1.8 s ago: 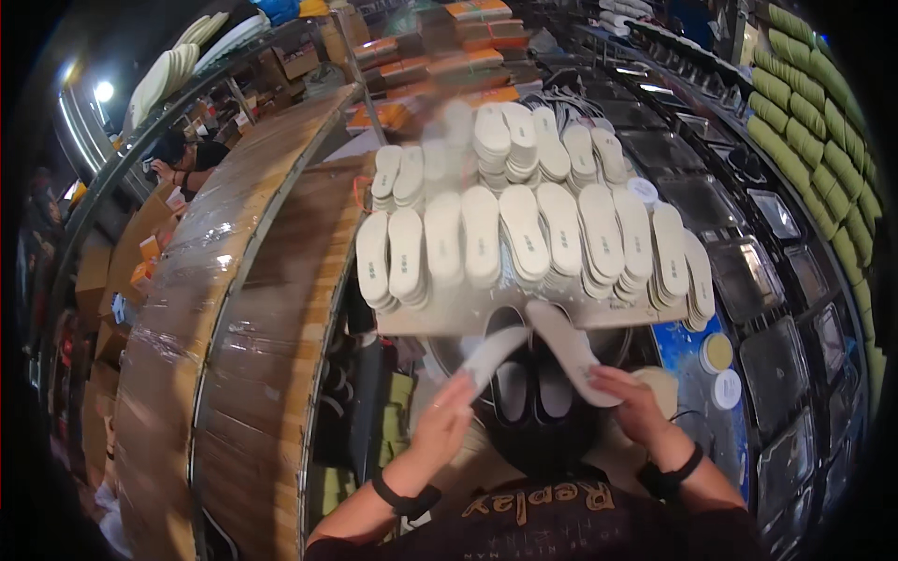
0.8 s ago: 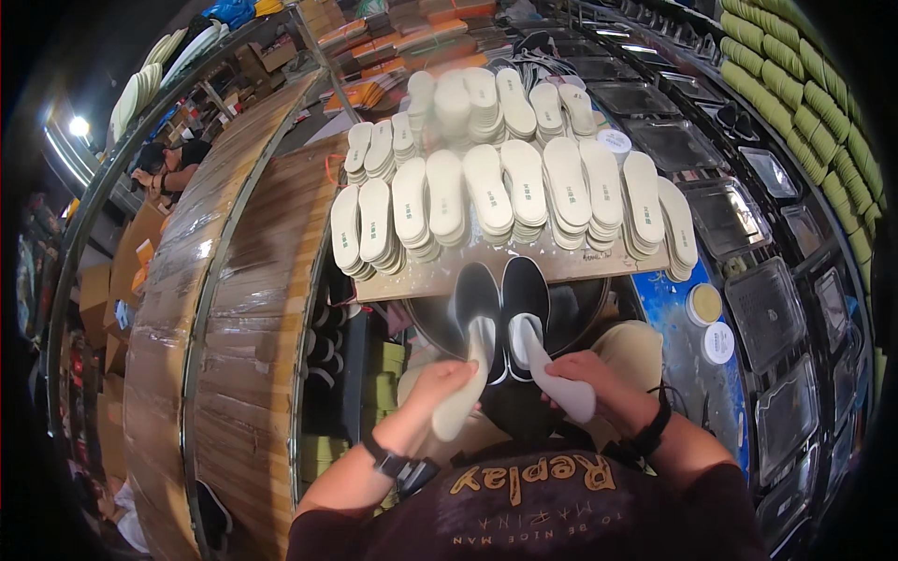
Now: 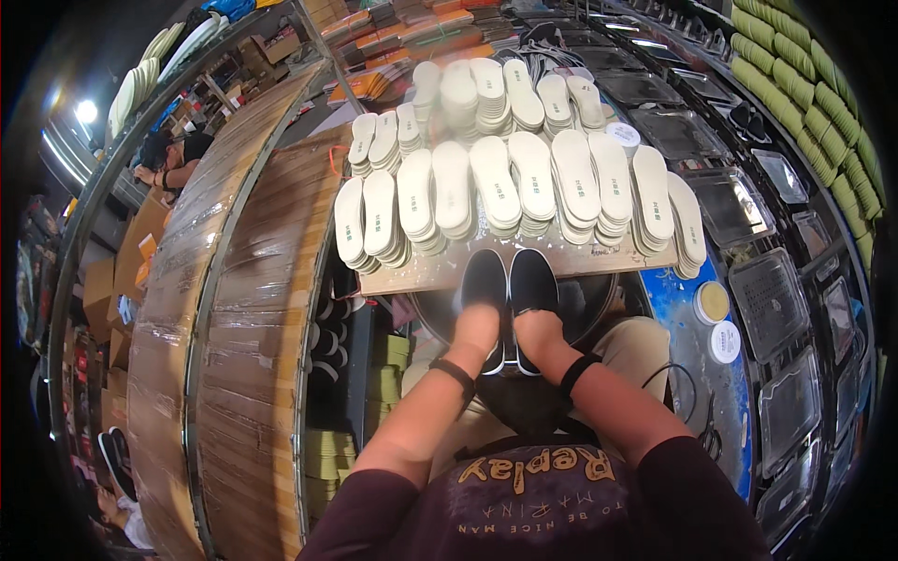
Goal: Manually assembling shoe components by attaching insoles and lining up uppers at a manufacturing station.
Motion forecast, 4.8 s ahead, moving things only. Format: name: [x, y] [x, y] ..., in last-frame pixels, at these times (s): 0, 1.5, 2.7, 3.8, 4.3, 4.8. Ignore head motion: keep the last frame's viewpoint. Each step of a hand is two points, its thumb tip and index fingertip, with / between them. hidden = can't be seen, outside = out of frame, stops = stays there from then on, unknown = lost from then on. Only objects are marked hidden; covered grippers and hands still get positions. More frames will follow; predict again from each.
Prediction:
pair of black slip-on shoes: [508, 297] [137, 471] hidden hidden hidden hidden
pair of black slip-on shoes: hidden hidden [793, 533] [808, 449] [555, 315] [529, 315]
black scissors: hidden hidden [710, 436] [710, 436] [710, 436] [711, 410]
left hand: [491, 319]/[489, 320] [144, 482]/[129, 485] [481, 375]/[490, 354] [490, 375]/[491, 357] [507, 366]/[507, 362] [538, 330]/[518, 336]
right hand: [525, 328]/[528, 329] [549, 378]/[546, 370] [770, 422]/[776, 414] [794, 455]/[801, 458] [566, 371]/[575, 358] [705, 419]/[708, 414]

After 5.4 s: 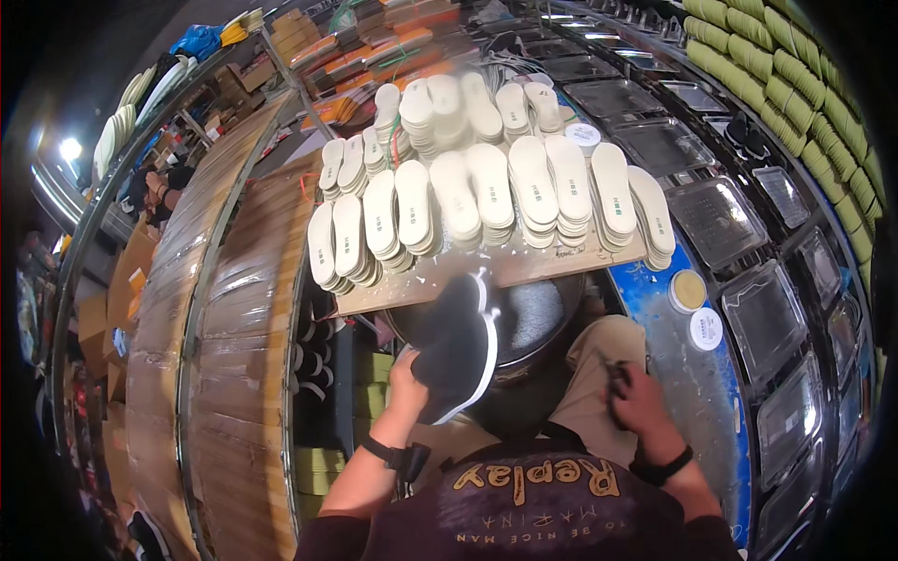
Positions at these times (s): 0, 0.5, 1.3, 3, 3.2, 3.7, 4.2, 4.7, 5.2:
pair of black slip-on shoes: [456, 348] [425, 370] [435, 389] [454, 328] [450, 339] [218, 440] hidden hidden hidden
black scissors: [615, 376] [538, 384] [532, 379] [551, 395] [561, 398] [550, 395] [573, 373] [779, 428] hidden
left hand: [436, 364]/[437, 353] [401, 392]/[400, 382] [415, 402]/[417, 392] [460, 364]/[456, 348] [507, 407]/[489, 392] [264, 471]/[245, 468] [232, 456]/[228, 453] [450, 381]/[460, 362] [444, 372]/[446, 360]
right hand: [609, 394]/[623, 373] [529, 403]/[559, 386] [528, 401]/[554, 384] [551, 420]/[578, 402] [557, 418]/[582, 401] [555, 411]/[578, 393] [575, 391]/[589, 380] [777, 434]/[784, 423] [771, 556]/[769, 557]

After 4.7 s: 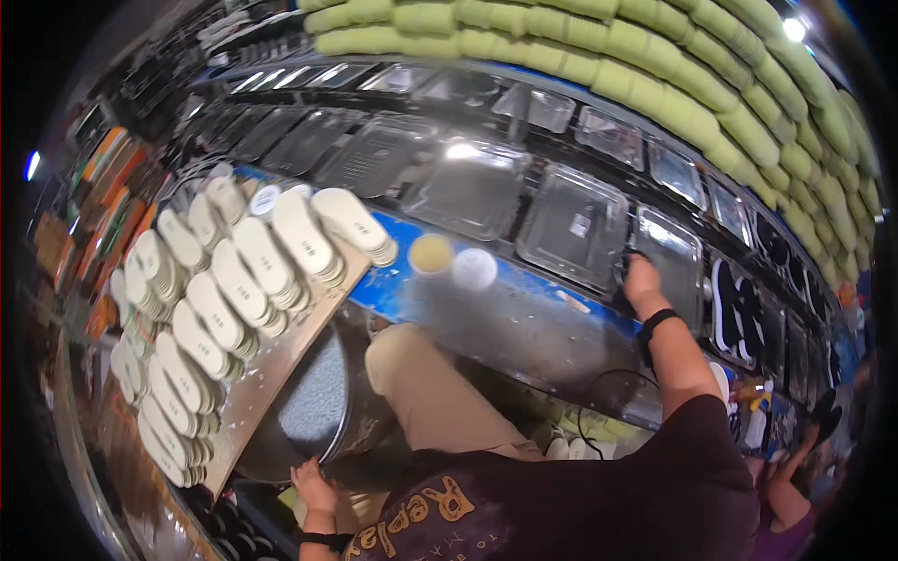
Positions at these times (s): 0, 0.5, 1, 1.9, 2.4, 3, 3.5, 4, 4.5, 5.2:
black scissors: [627, 273] hidden hidden [335, 451] [324, 458] [320, 418] [284, 446] [333, 416] [542, 341] hidden
pair of black slip-on shoes: [737, 309] [732, 302] [727, 301] [275, 419] [264, 421] [290, 410] [300, 476] [285, 489] [293, 418] [288, 417]
left hand: [324, 481]/[316, 462] [316, 477]/[308, 467] [312, 477]/[306, 470] [318, 459]/[319, 447] [295, 452]/[300, 441] [301, 431]/[304, 432] [313, 487]/[310, 477] [276, 456]/[285, 447] [304, 433]/[307, 441] [270, 309]/[262, 303]
right hand: [632, 276]/[630, 263] [743, 337]/[742, 338] [741, 341]/[746, 337] [360, 424]/[359, 410] [353, 450]/[334, 434] [360, 426]/[352, 405] [318, 457]/[333, 426] [360, 420]/[376, 397] [554, 353]/[555, 337] [282, 293]/[283, 286]

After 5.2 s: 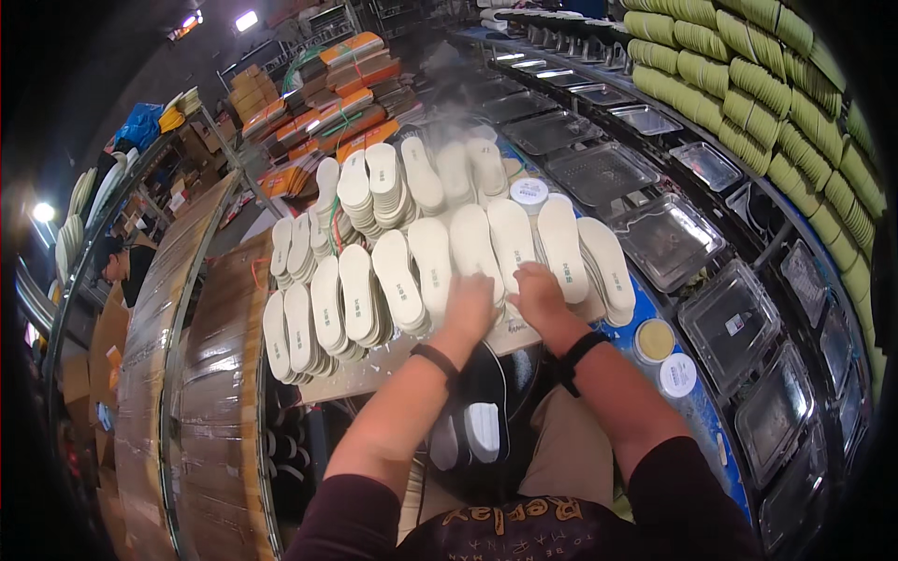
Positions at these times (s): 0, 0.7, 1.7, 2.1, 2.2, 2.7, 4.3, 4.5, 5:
black scissors: hidden hidden hidden [629, 491] [629, 491] [629, 491] [675, 468] [675, 470] [675, 462]
pair of black slip-on shoes: [470, 414] [470, 414] [470, 414] [454, 392] [457, 391] [456, 391] hidden hidden hidden
white insole: [474, 250] [398, 357] [428, 480] [453, 462] [450, 455] [436, 417] hidden hidden hidden
white insole: [514, 241] [498, 266] [508, 473] [486, 459] [485, 451] [479, 409] hidden hidden hidden
left hand: [495, 301]/[489, 290] [389, 423]/[389, 401] [438, 466]/[446, 476] [450, 422]/[449, 421] [451, 420]/[450, 419] [460, 430]/[452, 431] [431, 449]/[433, 445] stops
right hand: [515, 294]/[519, 288] [536, 333]/[531, 317] [504, 456]/[506, 469] [478, 423]/[484, 423] [478, 415]/[482, 416] [476, 425]/[483, 412] [681, 484]/[696, 468] [678, 483]/[694, 469] [676, 474]/[685, 462]

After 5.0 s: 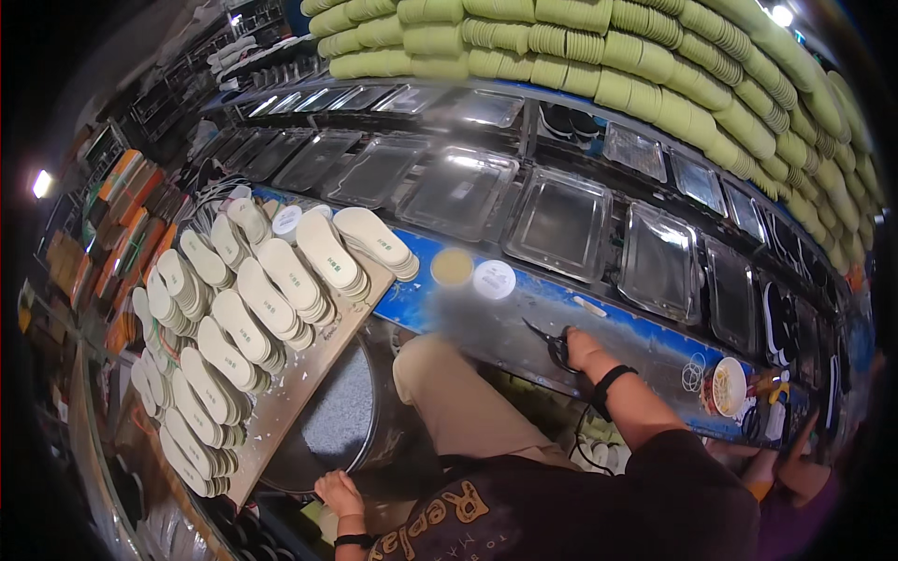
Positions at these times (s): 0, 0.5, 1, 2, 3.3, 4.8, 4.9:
black scissors: [556, 346] [559, 337] [561, 335] stops

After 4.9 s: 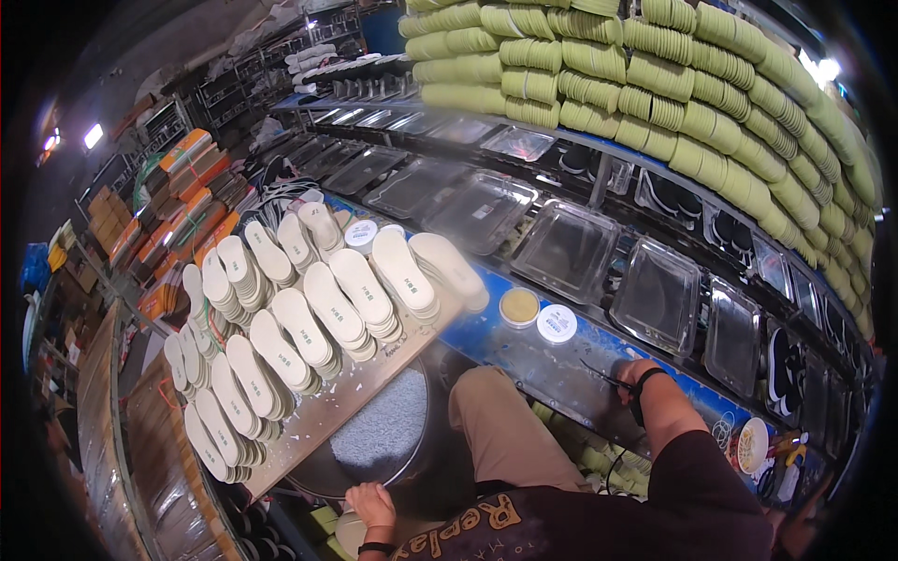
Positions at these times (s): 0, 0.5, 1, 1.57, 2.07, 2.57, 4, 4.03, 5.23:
right hand: [625, 403]/[625, 399] [626, 402]/[626, 397] [627, 402]/[625, 397] [626, 402]/[625, 397] [627, 402]/[626, 397] [627, 403]/[625, 398] [626, 403]/[625, 397] [626, 403]/[624, 397] [754, 375]/[762, 369]

